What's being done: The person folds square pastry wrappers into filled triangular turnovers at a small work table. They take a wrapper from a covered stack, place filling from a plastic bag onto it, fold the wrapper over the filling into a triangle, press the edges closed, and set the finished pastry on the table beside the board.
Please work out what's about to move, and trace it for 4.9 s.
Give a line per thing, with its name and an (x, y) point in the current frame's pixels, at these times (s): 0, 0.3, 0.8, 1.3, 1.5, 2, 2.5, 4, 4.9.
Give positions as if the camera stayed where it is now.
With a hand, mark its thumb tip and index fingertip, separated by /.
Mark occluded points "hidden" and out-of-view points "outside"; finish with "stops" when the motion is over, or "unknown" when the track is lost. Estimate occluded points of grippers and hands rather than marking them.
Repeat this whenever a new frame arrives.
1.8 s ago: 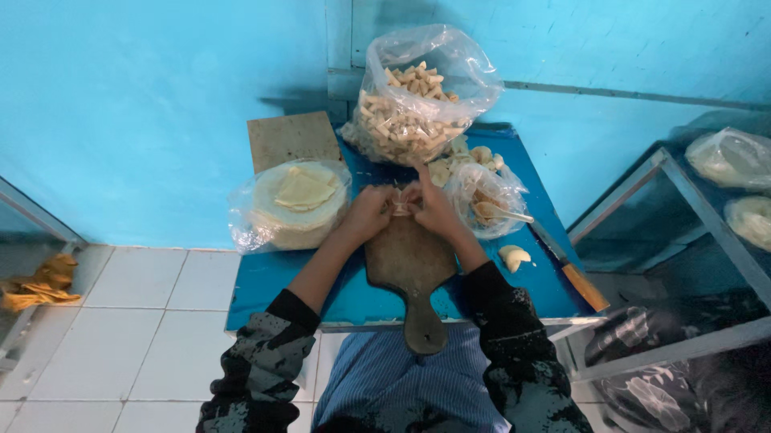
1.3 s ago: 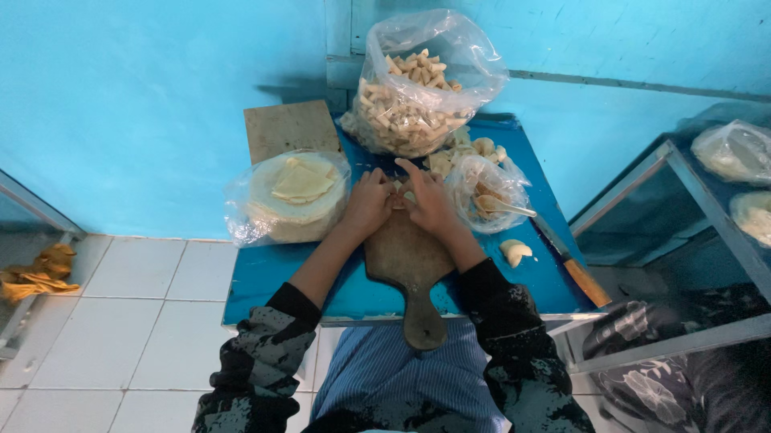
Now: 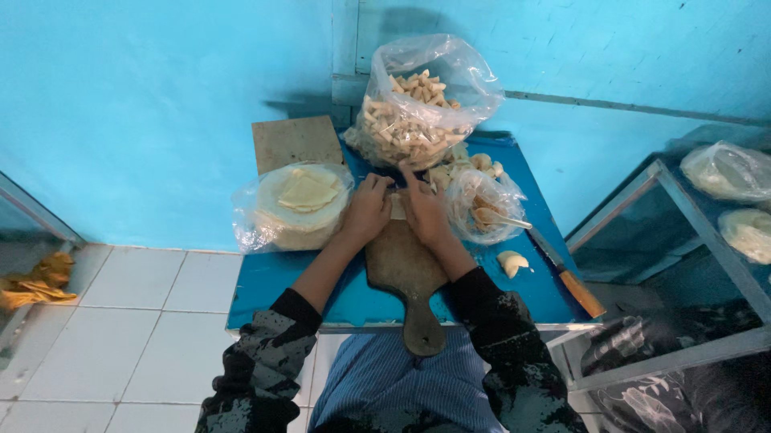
small folded pastry wrapper: (396, 192) (400, 190) (447, 170) hidden hidden hidden hidden hidden hidden
thin filling spoon: (507, 219) (507, 219) (507, 219) (506, 210) (505, 206) (505, 200) (491, 193) hidden hidden
left hand: (388, 197)/(391, 181) (402, 196)/(392, 175) (402, 187)/(393, 169) (404, 187)/(398, 174) (402, 211)/(390, 194) (388, 212)/(378, 202) (387, 213)/(376, 203) (387, 200)/(382, 192) (398, 209)/(399, 205)
right hand: (401, 197)/(405, 161) (399, 190)/(424, 149) (440, 175)/(481, 144) (474, 129)/(497, 86) (493, 178)/(506, 157) (518, 199)/(519, 187) (494, 192)/(503, 180) (425, 218)/(422, 210) (420, 211)/(429, 188)

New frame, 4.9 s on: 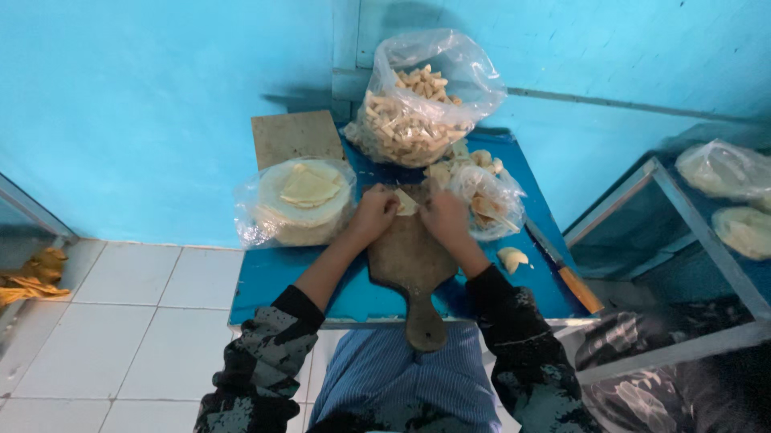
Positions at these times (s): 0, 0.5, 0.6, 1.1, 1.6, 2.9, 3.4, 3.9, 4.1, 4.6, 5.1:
small triangular pastry wrapper: (406, 203) (405, 203) (406, 203) (405, 200) (403, 200) (400, 194) (400, 195) (400, 192) (401, 190) (400, 182) (405, 178)
left hand: (397, 205)/(398, 201) (397, 204)/(400, 202) (397, 205)/(399, 202) (395, 206)/(398, 202) (396, 205)/(398, 201) (399, 199)/(399, 199) (391, 196)/(395, 196) (397, 197)/(396, 193) (392, 198)/(394, 194) (386, 177)/(390, 153) (398, 183)/(402, 159)
right hand: (419, 208)/(428, 184) (420, 202)/(422, 175) (422, 199)/(423, 172) (412, 205)/(422, 171) (405, 213)/(409, 178) (407, 204)/(400, 175) (409, 198)/(400, 163) (407, 199)/(398, 166) (411, 198)/(404, 165) (407, 192)/(410, 148) (407, 178)/(431, 135)

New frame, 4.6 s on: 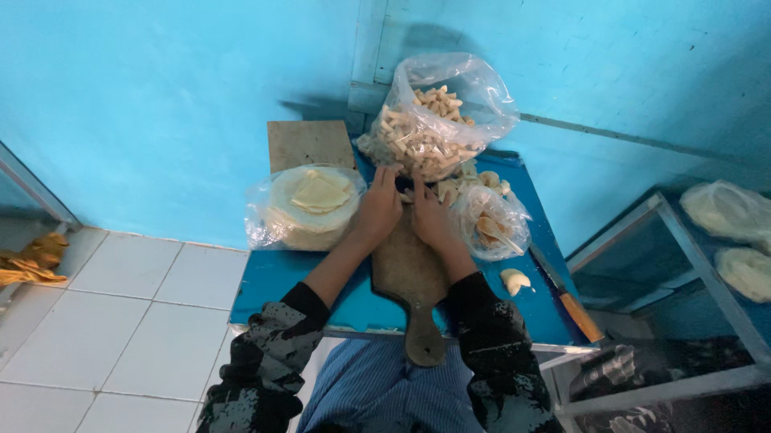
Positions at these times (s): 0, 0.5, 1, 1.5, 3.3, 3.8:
small triangular pastry wrapper: (407, 196) (412, 193) (416, 199) (473, 94) hidden hidden
left hand: (393, 190)/(399, 167) (404, 198)/(410, 174) (415, 203)/(412, 197) (436, 213)/(421, 212) (531, 345)/(516, 303) (330, 202)/(323, 190)
right hand: (412, 207)/(419, 164) (414, 193)/(440, 153) (419, 200)/(442, 157) (475, 121)/(519, 74) (690, 181)/(663, 171) (468, 164)/(479, 143)

